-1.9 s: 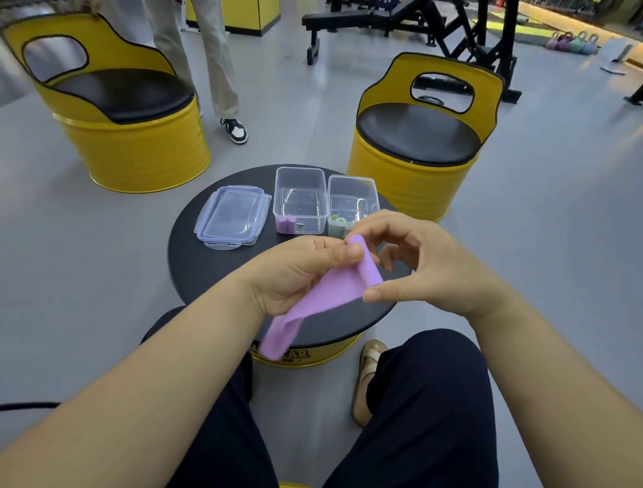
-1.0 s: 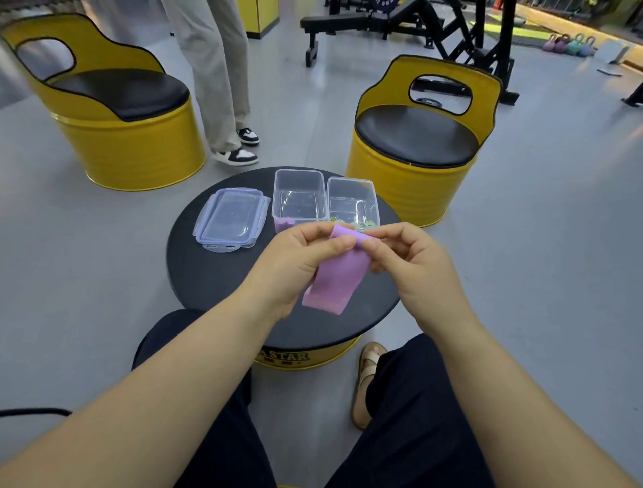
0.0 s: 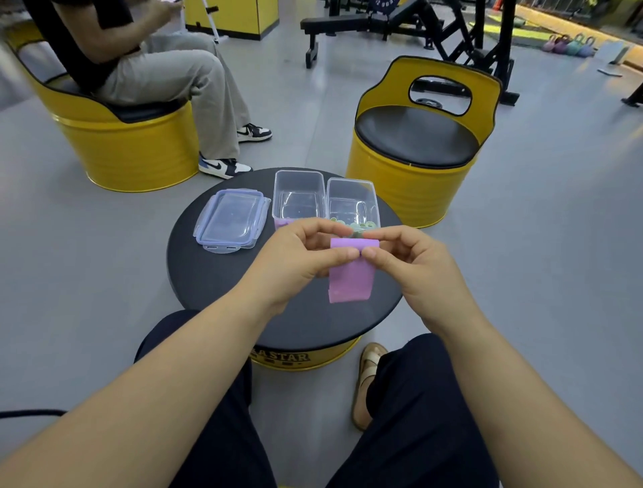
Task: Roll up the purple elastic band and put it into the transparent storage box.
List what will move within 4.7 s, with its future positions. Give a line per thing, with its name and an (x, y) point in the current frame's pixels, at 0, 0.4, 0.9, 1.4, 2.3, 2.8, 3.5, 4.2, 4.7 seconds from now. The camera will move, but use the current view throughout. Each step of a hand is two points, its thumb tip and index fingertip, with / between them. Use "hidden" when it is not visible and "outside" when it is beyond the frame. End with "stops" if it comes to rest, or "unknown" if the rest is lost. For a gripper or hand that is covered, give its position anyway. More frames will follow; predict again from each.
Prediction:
purple elastic band: (353, 269) (350, 271) (350, 266) (347, 270) (346, 277) (355, 276) (378, 247) (375, 261) (366, 285)
left hand: (357, 251)/(357, 235) (354, 251)/(356, 237) (354, 252)/(354, 236) (352, 257)/(351, 239) (351, 254)/(362, 246) (367, 267)/(377, 271) (361, 257)/(369, 257) (354, 279)/(381, 263) (385, 256)/(401, 269)
right hand: (362, 248)/(361, 235) (360, 251)/(360, 234) (363, 253)/(360, 235) (362, 247)/(356, 246) (359, 281)/(351, 240) (373, 299)/(348, 249) (405, 245)/(374, 204) (406, 260)/(376, 214) (388, 297)/(359, 242)

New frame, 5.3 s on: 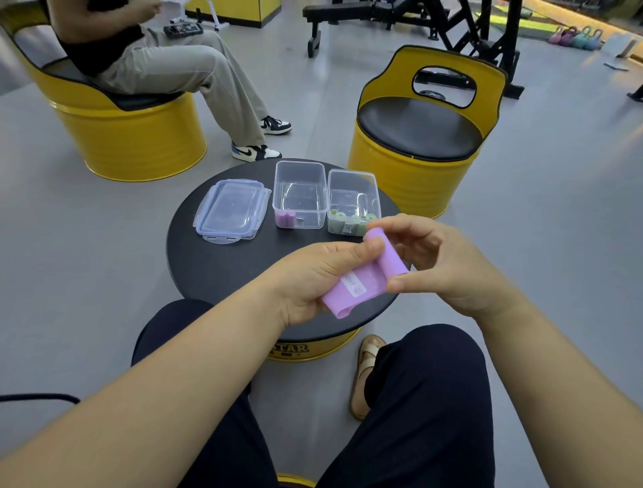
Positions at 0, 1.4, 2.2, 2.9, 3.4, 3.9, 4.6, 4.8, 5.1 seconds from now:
purple elastic band: (366, 276) (389, 287) (359, 275) (367, 272) (367, 272) (366, 262) (362, 263) (359, 262) (346, 259)
left hand: (404, 249)/(401, 266) (399, 277)/(393, 285) (367, 251)/(372, 259) (364, 259)/(365, 249) (360, 273)/(364, 250) (361, 263)/(362, 248) (358, 269)/(357, 252) (355, 271)/(354, 250) (342, 268)/(341, 247)
right hand: (386, 295)/(366, 226) (399, 311)/(364, 265) (380, 248)/(371, 261) (373, 251)/(370, 243) (375, 257)/(367, 249) (370, 264)/(370, 251) (365, 273)/(371, 254) (366, 265)/(366, 254) (352, 260)/(352, 253)

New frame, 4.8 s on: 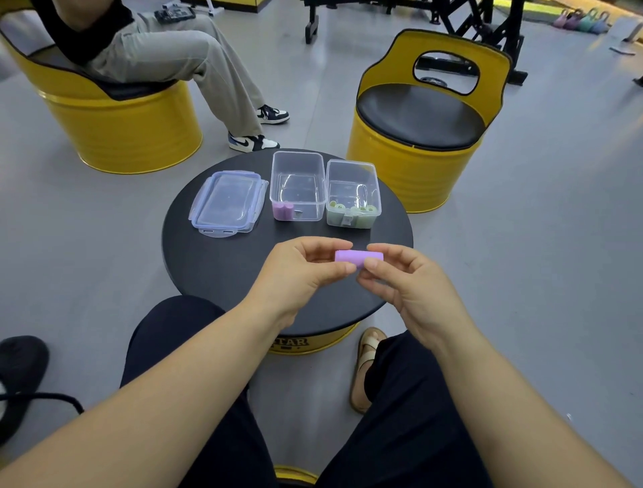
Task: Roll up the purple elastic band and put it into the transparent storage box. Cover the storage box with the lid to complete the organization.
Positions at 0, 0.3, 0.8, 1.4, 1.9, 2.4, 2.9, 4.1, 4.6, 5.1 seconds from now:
purple elastic band: (359, 258) (344, 252) (323, 225) (309, 187) (301, 200) (297, 203) stops
left hand: (354, 267)/(353, 245) (341, 263)/(339, 242) (322, 235)/(320, 220) (281, 201)/(281, 198) (280, 201)/(281, 201) (280, 201)/(281, 201) (279, 202)/(281, 201) (279, 201)/(281, 200) (240, 195)/(242, 189) (233, 224)/(225, 212)
right hand: (365, 261)/(366, 249) (352, 255)/(351, 247) (331, 232)/(329, 229) (316, 191)/(317, 185) (303, 205)/(298, 204) (297, 206)/(294, 206) (298, 205)/(293, 206) (297, 200)/(298, 201) (258, 197)/(255, 193) (246, 217)/(247, 217)

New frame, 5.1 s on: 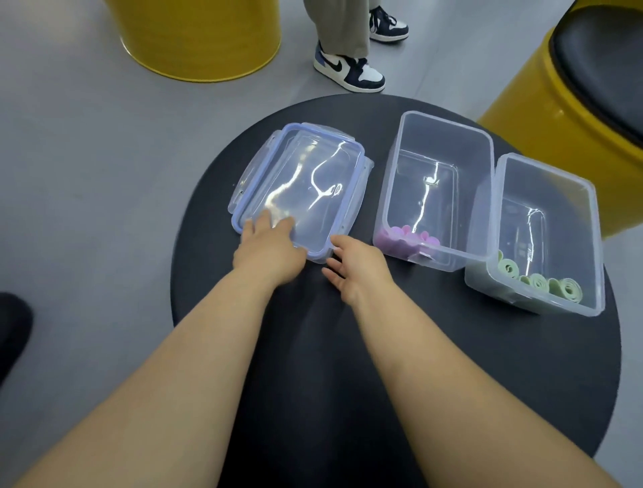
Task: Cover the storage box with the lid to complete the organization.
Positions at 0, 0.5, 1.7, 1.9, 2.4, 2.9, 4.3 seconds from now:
clear lid with blue rim: (298, 191) (296, 189) (471, 203) (493, 215) (489, 215) (487, 217) (442, 182)
clear box with green rolled bands: (541, 234) (541, 234) (541, 234) (551, 242) (549, 241) (566, 251) (563, 248)
left hand: (298, 244)/(290, 212) (273, 216)/(262, 198) (421, 201)/(414, 197) (445, 214)/(435, 209) (445, 214)/(434, 211) (443, 217)/(434, 212) (403, 185)/(402, 191)
right hand: (326, 241)/(327, 240) (315, 229)/(322, 220) (597, 294)/(621, 292) (608, 299)/(588, 307) (599, 301)/(576, 301) (618, 314)/(603, 316) (495, 216)/(498, 215)

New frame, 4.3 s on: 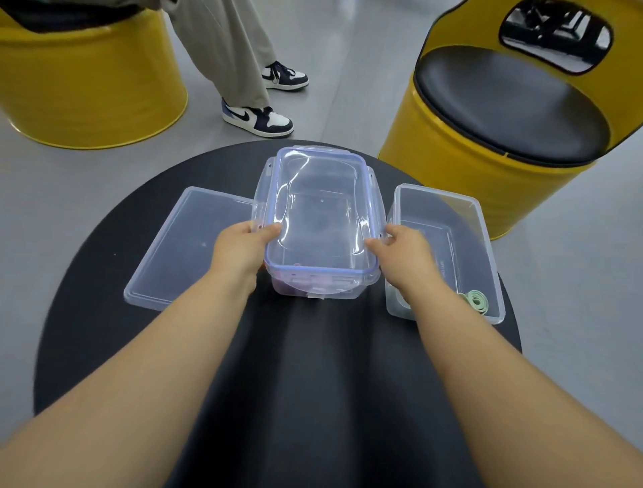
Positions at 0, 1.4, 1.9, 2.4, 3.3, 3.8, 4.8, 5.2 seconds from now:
clear lid with blue rim: (320, 214) (313, 222) (313, 224) (313, 223) (313, 225) (311, 212) (189, 256) (181, 243)
left hand: (280, 225)/(281, 231) (267, 230)/(267, 212) (285, 234)/(263, 203) (256, 218)/(271, 222) (262, 217)/(259, 196) (263, 211)/(257, 194) (122, 261)/(124, 248) (221, 230)/(235, 225)
right hand: (370, 238)/(378, 235) (351, 222)/(360, 217) (355, 224)/(363, 216) (370, 229)/(358, 230) (362, 236)/(354, 228) (360, 226)/(372, 205) (193, 290)/(229, 264) (318, 243)/(307, 237)

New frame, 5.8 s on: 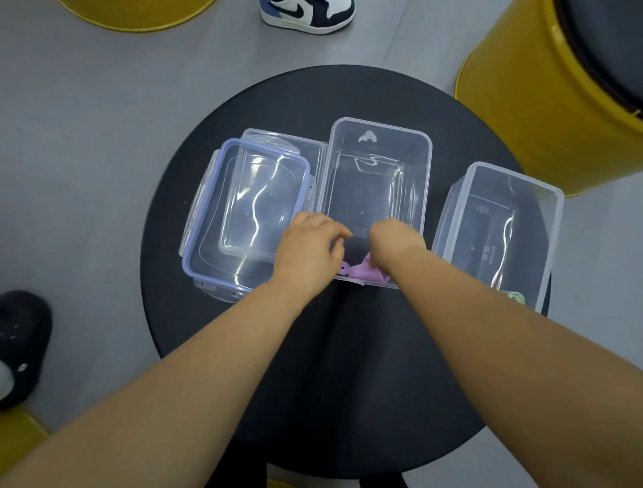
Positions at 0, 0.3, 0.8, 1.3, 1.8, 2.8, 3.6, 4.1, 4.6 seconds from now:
purple elastic band: (368, 270) (369, 265) (395, 236) (397, 224) (401, 220) (378, 321) (411, 370) (407, 380) (385, 369)
left hand: (334, 236)/(346, 231) (334, 234)/(345, 230) (397, 216)/(405, 208) (411, 217)/(415, 216) (398, 204)/(410, 213) (440, 351)/(408, 319) (401, 369)/(417, 364) (398, 394)/(391, 409) (382, 383)/(401, 392)
right hand: (377, 260)/(379, 261) (375, 254)/(377, 251) (398, 243)/(404, 226) (410, 211)/(409, 200) (414, 205)/(418, 193) (409, 420)/(420, 313) (441, 474)/(423, 381) (436, 487)/(416, 382) (402, 435)/(386, 374)

